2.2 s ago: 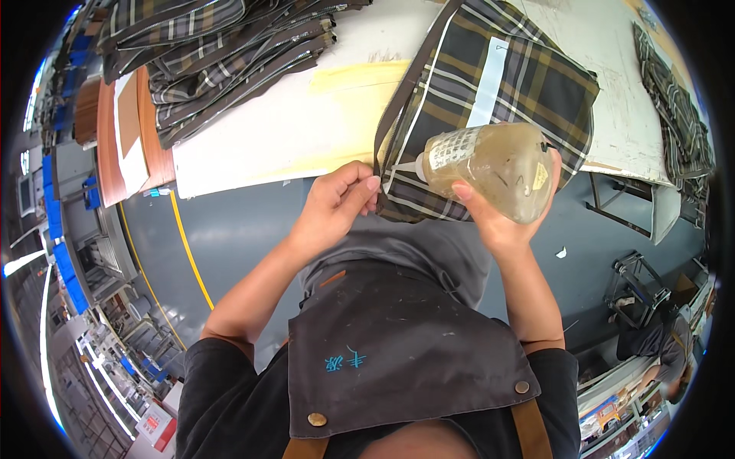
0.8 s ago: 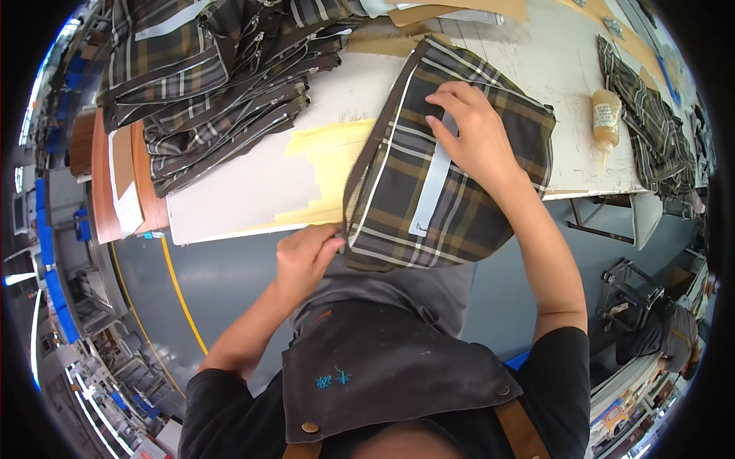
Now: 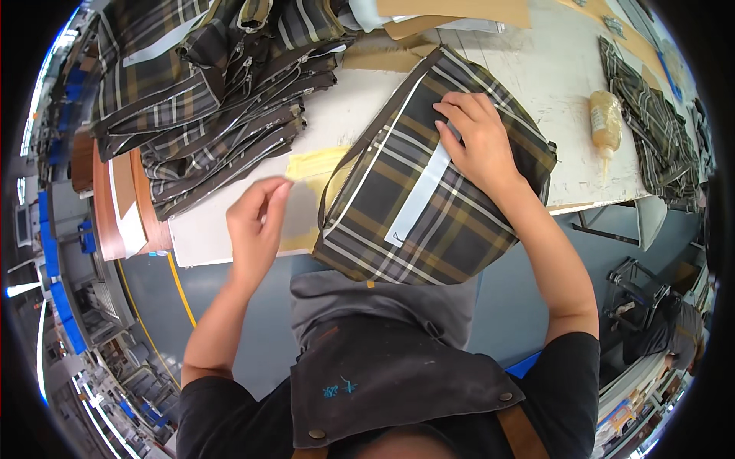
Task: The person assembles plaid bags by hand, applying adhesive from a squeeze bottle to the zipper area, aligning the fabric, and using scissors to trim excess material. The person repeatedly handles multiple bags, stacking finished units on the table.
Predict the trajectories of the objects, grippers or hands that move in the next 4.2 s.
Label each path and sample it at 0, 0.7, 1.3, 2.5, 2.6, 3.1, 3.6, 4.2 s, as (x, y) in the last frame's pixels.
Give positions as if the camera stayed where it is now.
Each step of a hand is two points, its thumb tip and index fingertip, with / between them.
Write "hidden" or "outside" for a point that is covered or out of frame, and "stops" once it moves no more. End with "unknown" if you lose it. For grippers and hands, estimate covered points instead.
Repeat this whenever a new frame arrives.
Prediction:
plaid bag with white strip: (434, 178) (432, 175) (435, 179) (434, 174) (436, 172) (443, 248) (174, 211) (149, 217)
left hand: (287, 187)/(290, 187) (425, 72)/(419, 59) (412, 63)/(409, 61) (317, 261)/(315, 261) (348, 288)/(351, 274) (362, 287)/(374, 293) (176, 307)/(176, 297) (147, 296)/(144, 284)
right hand: (443, 124)/(441, 109) (447, 67)/(452, 60) (438, 77)/(445, 62) (499, 112)/(510, 92) (507, 120)/(514, 102) (553, 145)/(552, 114) (125, 150)/(121, 125) (108, 184)/(106, 167)

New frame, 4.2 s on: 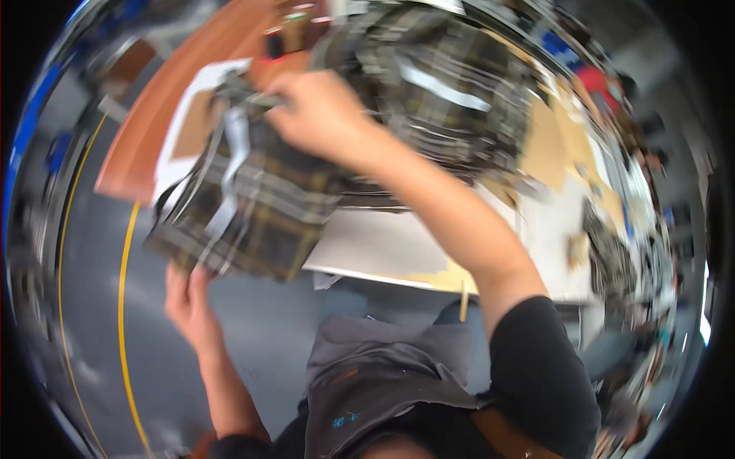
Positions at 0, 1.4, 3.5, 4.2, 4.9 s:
plaid bag with white strip: (253, 184) (554, 147) (577, 215) stops
plaid bag with white strip: (609, 264) (611, 242) (533, 365) (524, 379) (473, 364)
left hand: (198, 268)/(195, 252) (543, 121)/(545, 113) (391, 306)/(396, 298) (486, 371)/(503, 355) (467, 361)/(475, 361)
right hand: (280, 114)/(283, 97) (594, 241)/(593, 238) (566, 356)/(574, 354) (509, 368)/(533, 350) (468, 365)/(475, 343)

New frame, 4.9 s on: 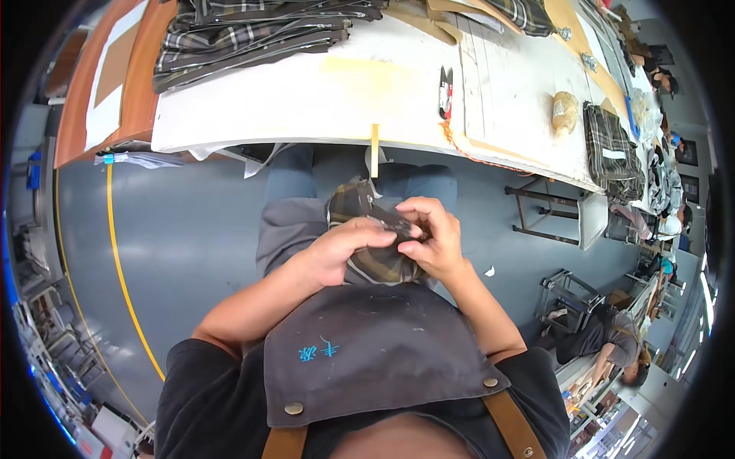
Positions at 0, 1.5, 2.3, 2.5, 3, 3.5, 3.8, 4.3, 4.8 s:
plaid bag with white strip: (377, 233) (364, 189) (369, 193) (367, 197) (369, 201) (375, 203) stops
left hand: (386, 233)/(402, 235) (363, 158)/(369, 161) (363, 154)/(358, 152) (366, 169)/(363, 168) (367, 170)/(371, 172) (367, 175)/(368, 173) (367, 171)/(365, 169) (369, 167)/(368, 166) (372, 158)/(368, 156)
right hand: (389, 239)/(401, 209) (383, 170)/(388, 173) (379, 187)/(385, 166) (375, 187)/(376, 168) (376, 176)/(378, 171) (379, 173)/(380, 171) (378, 169)/(380, 171) (380, 167)/(386, 162) (381, 163)/(383, 161)

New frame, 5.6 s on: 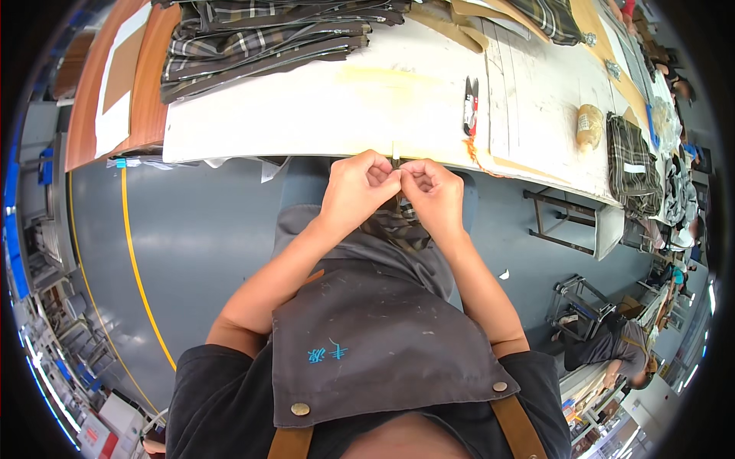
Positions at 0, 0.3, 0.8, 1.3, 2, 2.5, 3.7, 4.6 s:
plaid bag with white strip: (397, 219) (394, 217) (399, 218) (398, 223) (396, 224) (401, 218) (386, 222) (380, 222)
red and black thread snips: (470, 107) (470, 107) (470, 107) (433, 201) (410, 191) (480, 111) stops
left hand: (392, 172)/(387, 172) (388, 167)/(387, 169) (386, 177)/(384, 174) (392, 181)/(391, 181) (395, 183)/(395, 182) (391, 180)/(392, 181) (399, 174)/(411, 180) (398, 174)/(410, 177)
right hand: (402, 172)/(404, 172) (403, 171)/(404, 170) (458, 119)/(470, 107) (433, 182)/(414, 204) (415, 169)/(406, 198) (457, 135)/(468, 133) (394, 223)/(404, 230) (390, 223)/(401, 229)

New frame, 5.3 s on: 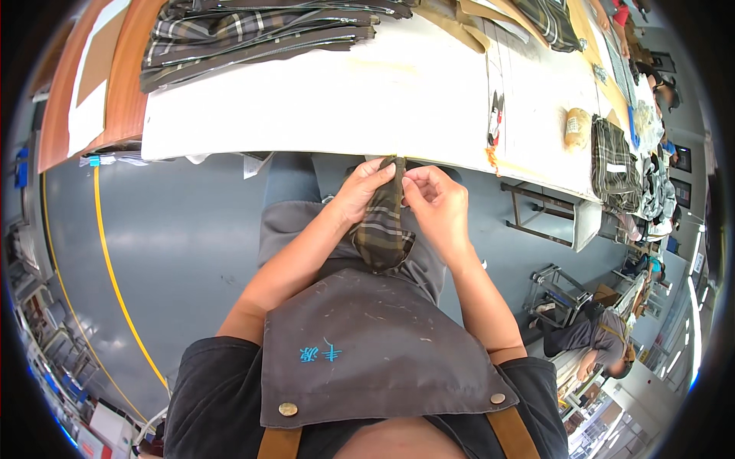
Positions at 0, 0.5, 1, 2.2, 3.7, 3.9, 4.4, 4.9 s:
plaid bag with white strip: (381, 223) (381, 222) (382, 223) (382, 223) (429, 321) (424, 310) (401, 289) (409, 289)
left hand: (392, 166)/(401, 167) (393, 165)/(403, 165) (394, 167)/(405, 164) (391, 164)/(401, 166) (374, 345)/(425, 291) (371, 325)/(412, 273) (346, 291)/(389, 239) (358, 275)/(393, 230)
right hand: (405, 181)/(407, 178) (406, 182)/(409, 178) (404, 170)/(411, 176) (403, 161)/(399, 170) (446, 292)/(452, 292) (454, 282)/(463, 283) (427, 276)/(436, 273) (425, 256)/(427, 242)

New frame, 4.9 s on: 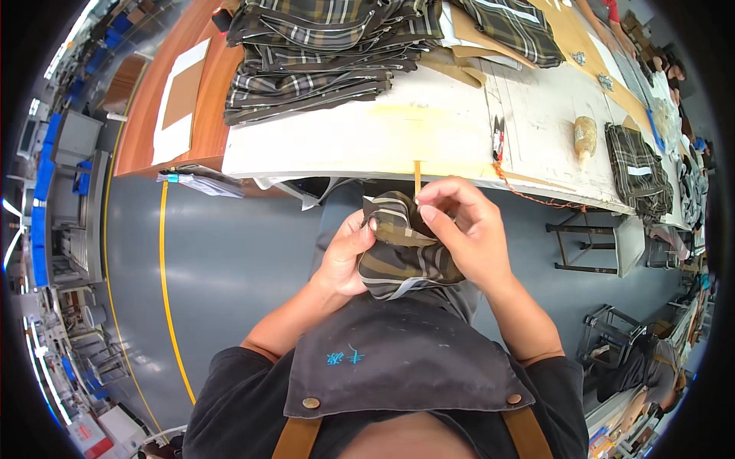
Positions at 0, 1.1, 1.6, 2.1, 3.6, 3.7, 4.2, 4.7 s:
plaid bag with white strip: (408, 247) (410, 262) (410, 267) (423, 255) (375, 251) (378, 247) (387, 241) (390, 229)
left hand: (366, 227)/(397, 206) (365, 234)/(402, 218) (383, 241)/(412, 217) (388, 272)/(397, 226) (395, 244)/(407, 246) (394, 239)/(409, 243) (397, 216)/(411, 224) (398, 200)/(410, 206)
right hand: (417, 218)/(415, 204) (417, 242)/(396, 215) (396, 262)/(392, 211) (447, 230)/(451, 211) (420, 238)/(413, 230) (422, 233)/(416, 225) (421, 223)/(418, 224) (423, 200)/(424, 201)

